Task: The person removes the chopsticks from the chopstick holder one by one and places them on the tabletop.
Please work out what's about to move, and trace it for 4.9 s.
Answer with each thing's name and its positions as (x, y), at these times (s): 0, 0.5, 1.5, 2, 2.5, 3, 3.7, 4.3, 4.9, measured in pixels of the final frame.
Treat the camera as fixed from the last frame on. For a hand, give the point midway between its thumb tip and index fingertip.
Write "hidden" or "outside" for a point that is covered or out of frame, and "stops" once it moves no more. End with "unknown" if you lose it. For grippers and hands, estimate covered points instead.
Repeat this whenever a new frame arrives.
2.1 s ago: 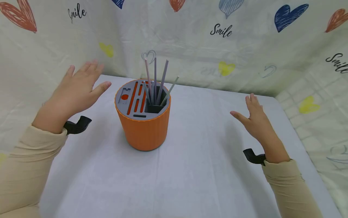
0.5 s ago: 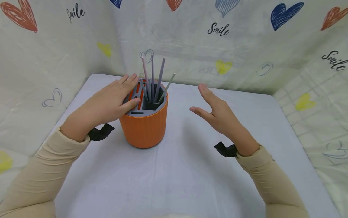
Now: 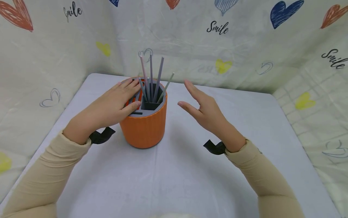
pale green chopstick: (165, 88) (165, 88) (174, 68) (192, 48) (217, 59) (191, 104) (179, 124) (177, 131) (177, 132)
right hand: (187, 92) (175, 85) (183, 56) (209, 26) (234, 32) (203, 75) (186, 101) (183, 109) (183, 112)

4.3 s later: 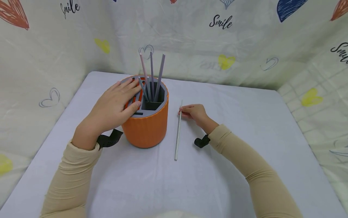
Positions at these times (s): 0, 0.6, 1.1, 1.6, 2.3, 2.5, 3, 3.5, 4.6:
purple chopstick: (159, 78) (159, 78) (159, 78) (159, 78) (159, 78) (159, 78) (159, 78) (164, 65) (211, 52)
right hand: (185, 108) (185, 111) (184, 111) (181, 86) (169, 69) (167, 68) (164, 68) (170, 47) (229, 23)

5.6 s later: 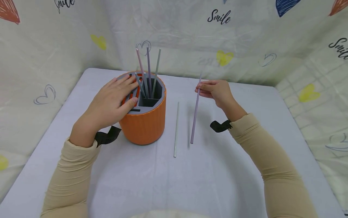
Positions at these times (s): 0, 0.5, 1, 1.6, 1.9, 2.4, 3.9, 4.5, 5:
purple chopstick: (196, 108) (195, 117) (192, 124) (189, 129) stops
right hand: (202, 84) (200, 94) (196, 102) (194, 107) (194, 108) (194, 109) (163, 64) (161, 58) unknown

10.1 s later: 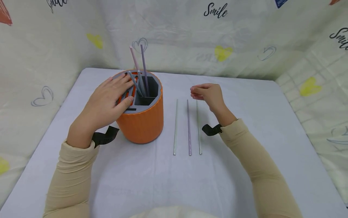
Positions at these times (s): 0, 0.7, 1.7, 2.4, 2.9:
purple chopstick: (145, 70) (145, 70) (145, 71) (149, 65) (158, 52)
right hand: (196, 88) (165, 66) (147, 61) (151, 54) (163, 35)

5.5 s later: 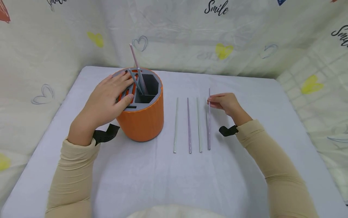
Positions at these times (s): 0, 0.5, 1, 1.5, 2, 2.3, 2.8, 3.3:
purple chopstick: (209, 119) (207, 121) (206, 124) (203, 127) stops
right hand: (214, 98) (210, 102) (209, 105) (202, 91) (178, 66) (161, 61) (147, 76) (143, 84)

